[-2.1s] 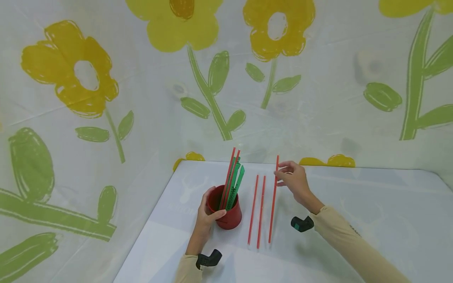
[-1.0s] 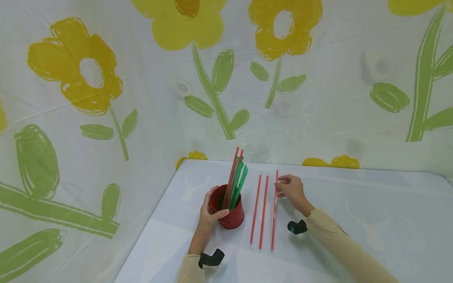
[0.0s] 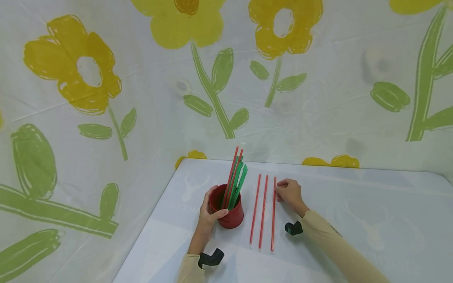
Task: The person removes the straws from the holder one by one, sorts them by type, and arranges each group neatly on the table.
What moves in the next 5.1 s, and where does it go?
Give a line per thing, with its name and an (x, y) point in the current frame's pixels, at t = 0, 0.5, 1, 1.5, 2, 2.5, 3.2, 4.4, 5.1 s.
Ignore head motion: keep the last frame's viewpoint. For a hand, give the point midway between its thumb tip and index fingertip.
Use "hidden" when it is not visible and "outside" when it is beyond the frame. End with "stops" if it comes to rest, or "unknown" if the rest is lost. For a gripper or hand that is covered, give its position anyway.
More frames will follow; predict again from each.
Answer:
right hand: (275, 187) (279, 185) (283, 178) (276, 171) (271, 165) (261, 160) (245, 153) (237, 154) (225, 165)

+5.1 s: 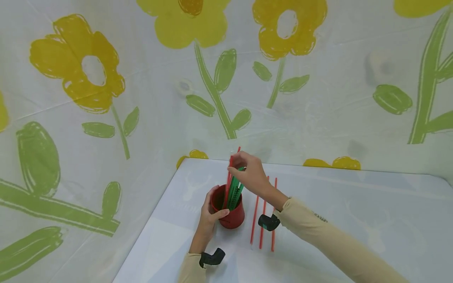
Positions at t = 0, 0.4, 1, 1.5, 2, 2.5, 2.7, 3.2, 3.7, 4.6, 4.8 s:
red straw: (228, 186) (227, 187) (227, 186) (234, 176) (242, 170) (250, 169) (255, 168) (274, 165) (279, 173) (287, 190) (288, 192)
right hand: (227, 165) (223, 177) (224, 180) (232, 169) (242, 160) (251, 159) (257, 157) (277, 154) (282, 159) (288, 170) (288, 172)

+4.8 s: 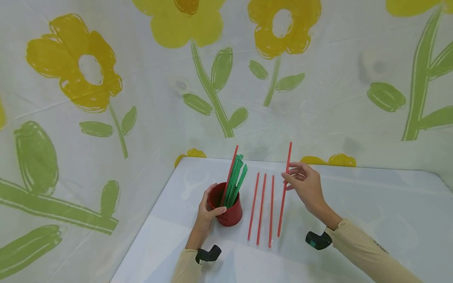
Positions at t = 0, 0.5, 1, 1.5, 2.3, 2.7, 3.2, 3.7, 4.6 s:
red straw: (285, 189) (286, 196) (287, 199) (287, 203) (286, 209) (285, 210) (284, 213) stops
right hand: (284, 169) (285, 174) (287, 179) (285, 184) (284, 189) (283, 192) (282, 194) (282, 196) (280, 190)

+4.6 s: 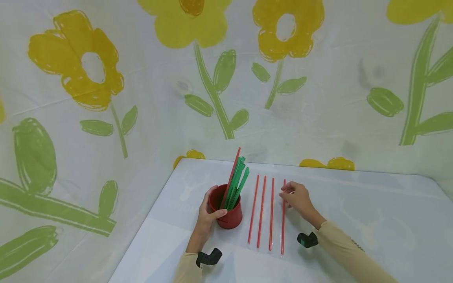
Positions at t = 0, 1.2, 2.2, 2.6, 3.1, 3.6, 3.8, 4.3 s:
right hand: (280, 192) (262, 165) (241, 148) (238, 146) (239, 147) (237, 149) stops

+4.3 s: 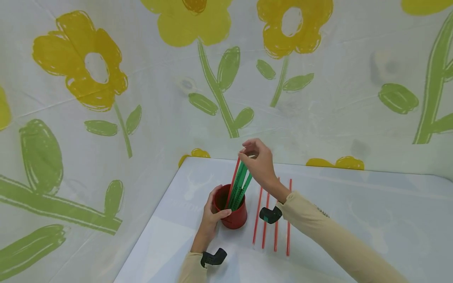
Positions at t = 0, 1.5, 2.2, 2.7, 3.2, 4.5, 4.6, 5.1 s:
red straw: (233, 182) (231, 185) (239, 174) (257, 168) (268, 166) (294, 184) (295, 185) (302, 194)
right hand: (240, 149) (227, 184) (238, 172) (256, 164) (269, 157) (295, 170) (297, 171) (303, 178)

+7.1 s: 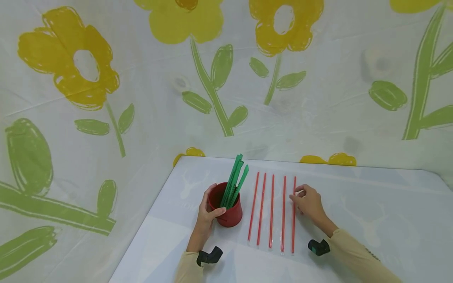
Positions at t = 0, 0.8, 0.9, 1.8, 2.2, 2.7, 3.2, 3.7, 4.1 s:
green wrapped straw: (240, 186) (240, 186) (240, 186) (240, 186) (240, 186) (240, 186) (242, 183) (246, 180) (253, 175)
right hand: (292, 194) (277, 182) (274, 181) (245, 178) (241, 179) (240, 180) (242, 176) (250, 169) (261, 162)

